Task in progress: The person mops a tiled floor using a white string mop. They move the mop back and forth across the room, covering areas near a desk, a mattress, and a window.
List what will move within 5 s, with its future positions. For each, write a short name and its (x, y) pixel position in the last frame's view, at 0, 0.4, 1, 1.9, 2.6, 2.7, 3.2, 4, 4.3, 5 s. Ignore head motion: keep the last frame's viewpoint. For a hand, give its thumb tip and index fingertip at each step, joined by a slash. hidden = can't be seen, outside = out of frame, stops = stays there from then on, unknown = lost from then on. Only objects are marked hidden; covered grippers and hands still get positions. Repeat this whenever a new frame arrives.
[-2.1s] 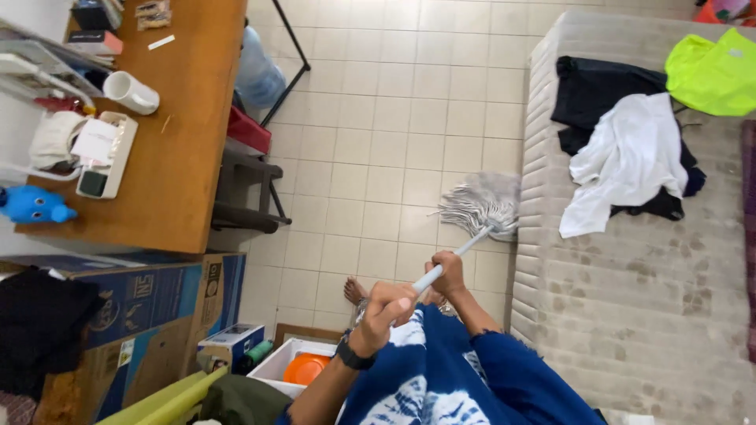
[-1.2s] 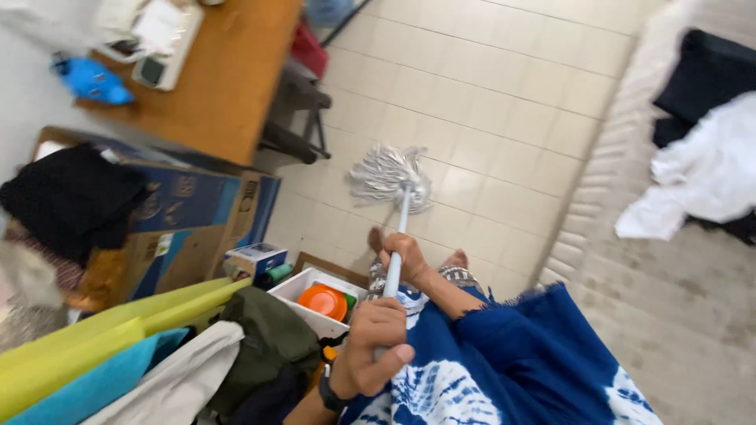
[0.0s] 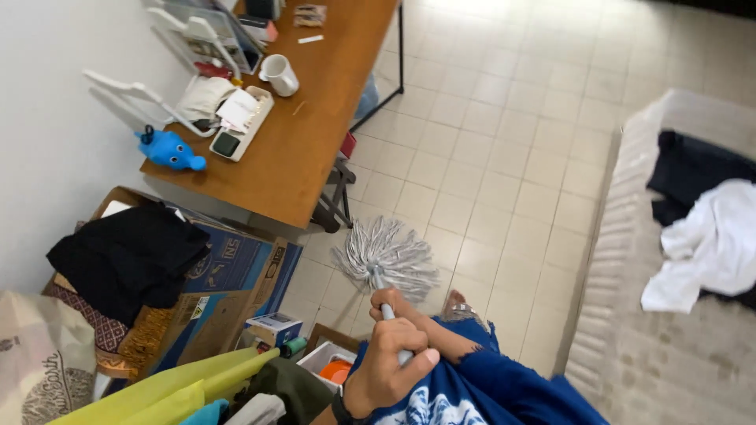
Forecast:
white string mop with gray handle: (377, 273) (356, 229) (356, 251) (355, 265) (336, 233) (359, 244) (550, 255) (517, 200) (643, 218) (694, 407)
left hand: (436, 348)/(406, 366) (422, 240)/(392, 281) (438, 221)/(458, 249) (430, 195)/(456, 206) (427, 179)/(455, 171) (463, 174)/(470, 154) (526, 104)/(548, 91) (592, 81)/(596, 66) (595, 101)/(603, 80) (705, 299)/(697, 265)
right hand: (368, 306)/(388, 309) (376, 285)/(389, 275) (409, 296)/(410, 284) (411, 269)/(409, 255) (393, 235)/(395, 218) (417, 239)/(416, 221) (516, 207)/(514, 199) (519, 187)/(510, 174) (573, 190)/(569, 188) (605, 313)/(595, 316)

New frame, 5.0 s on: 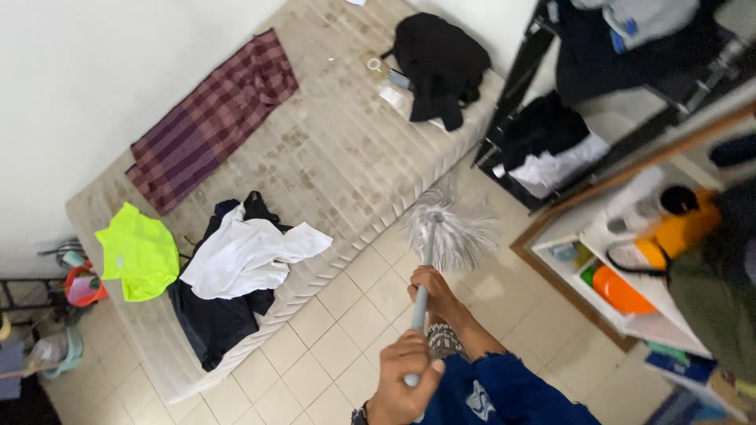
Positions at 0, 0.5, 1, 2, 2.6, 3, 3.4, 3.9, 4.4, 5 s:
white string mop with gray handle: (433, 223) (445, 179) (510, 197) (478, 406) outside outside outside outside outside (314, 408)
left hand: (443, 356)/(420, 381) (435, 296)/(424, 325) (461, 323)/(443, 349) outside outside outside outside outside outside outside
right hand: (411, 286)/(425, 292) (416, 250)/(425, 263) (446, 266)/(458, 276) (412, 405)/(416, 419) outside outside outside outside outside outside

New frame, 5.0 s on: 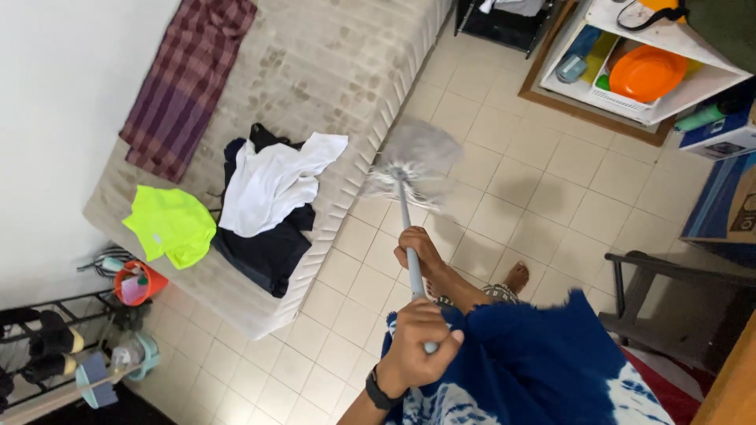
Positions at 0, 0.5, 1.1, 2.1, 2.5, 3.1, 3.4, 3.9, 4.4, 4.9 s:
white string mop with gray handle: (398, 177) (522, 248) (464, 249) (473, 331) (324, 325) outside outside outside outside outside
left hand: (461, 326)/(431, 353) (513, 378)/(465, 380) outside outside outside outside outside outside outside outside
right hand: (402, 251)/(413, 254) (497, 296)/(498, 305) (449, 302)/(455, 310) (444, 346)/(447, 359) (354, 361)/(354, 368) (464, 422)/outside (426, 415)/outside outside outside outside

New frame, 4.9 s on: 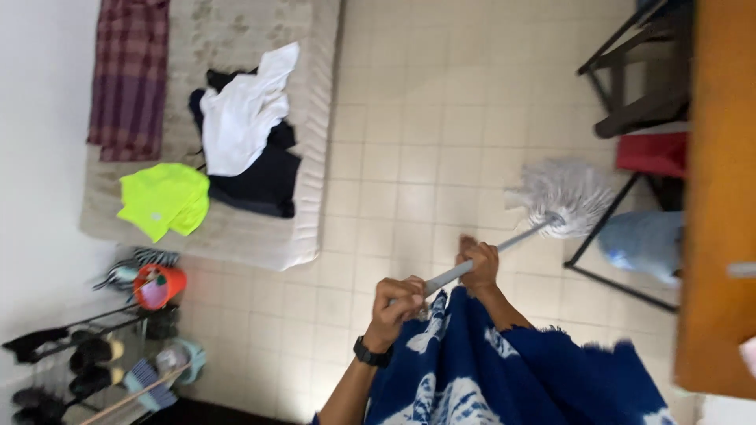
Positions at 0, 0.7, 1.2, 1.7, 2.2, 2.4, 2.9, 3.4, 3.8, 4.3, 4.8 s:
white string mop with gray handle: (549, 220) (307, 281) (541, 281) (520, 321) (339, 341) (313, 307) (274, 389) (483, 403) outside outside outside
left hand: (427, 297)/(400, 323) outside outside outside outside outside outside outside outside outside outside
right hand: (463, 253)/(467, 266) (319, 326)/(330, 331) (477, 301)/(483, 303) (451, 339)/(458, 356) (353, 366)/(361, 374) (330, 344)/(334, 357) (306, 403)/(315, 408) (439, 397)/(444, 409) outside outside outside

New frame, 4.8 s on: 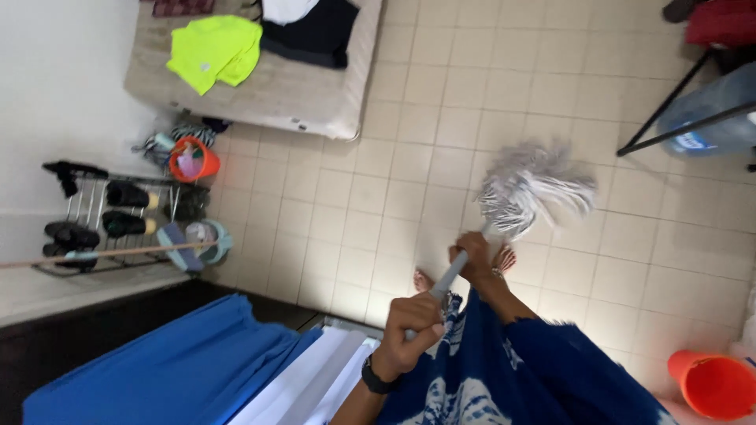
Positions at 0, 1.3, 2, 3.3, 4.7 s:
white string mop with gray handle: (502, 209) (539, 272) (696, 228) outside outside
left hand: (447, 322)/(426, 344) outside outside/(682, 414) (481, 377)/(487, 340) (602, 409)/(631, 368)
right hand: (454, 246)/(458, 252) (472, 328)/(483, 343) (558, 273)/(566, 288) (503, 315)/(493, 314) (562, 331)/(550, 326)

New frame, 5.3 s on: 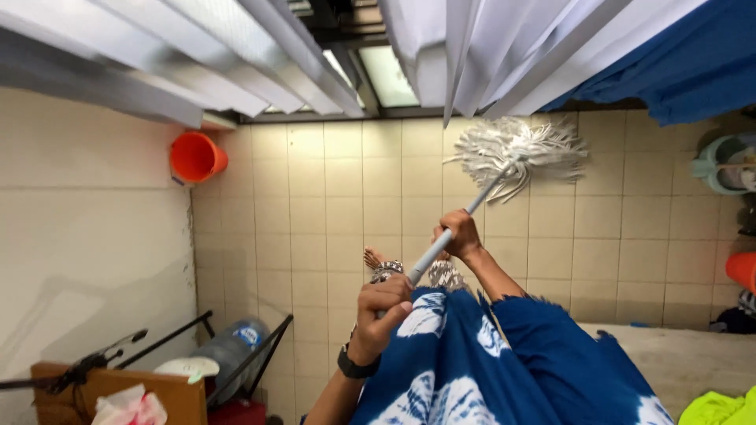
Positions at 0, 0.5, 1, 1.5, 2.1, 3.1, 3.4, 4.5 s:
white string mop with gray handle: (512, 164) (281, 232) (361, 283) (393, 335) (348, 390) outside outside outside
left hand: (414, 303)/(401, 320) (248, 421)/outside outside outside outside outside outside outside
right hand: (438, 227)/(449, 235) (284, 291)/(293, 295) (341, 311)/(348, 320) (331, 348)/(349, 361) (326, 405)/(337, 411) outside outside (582, 409)/(581, 423)

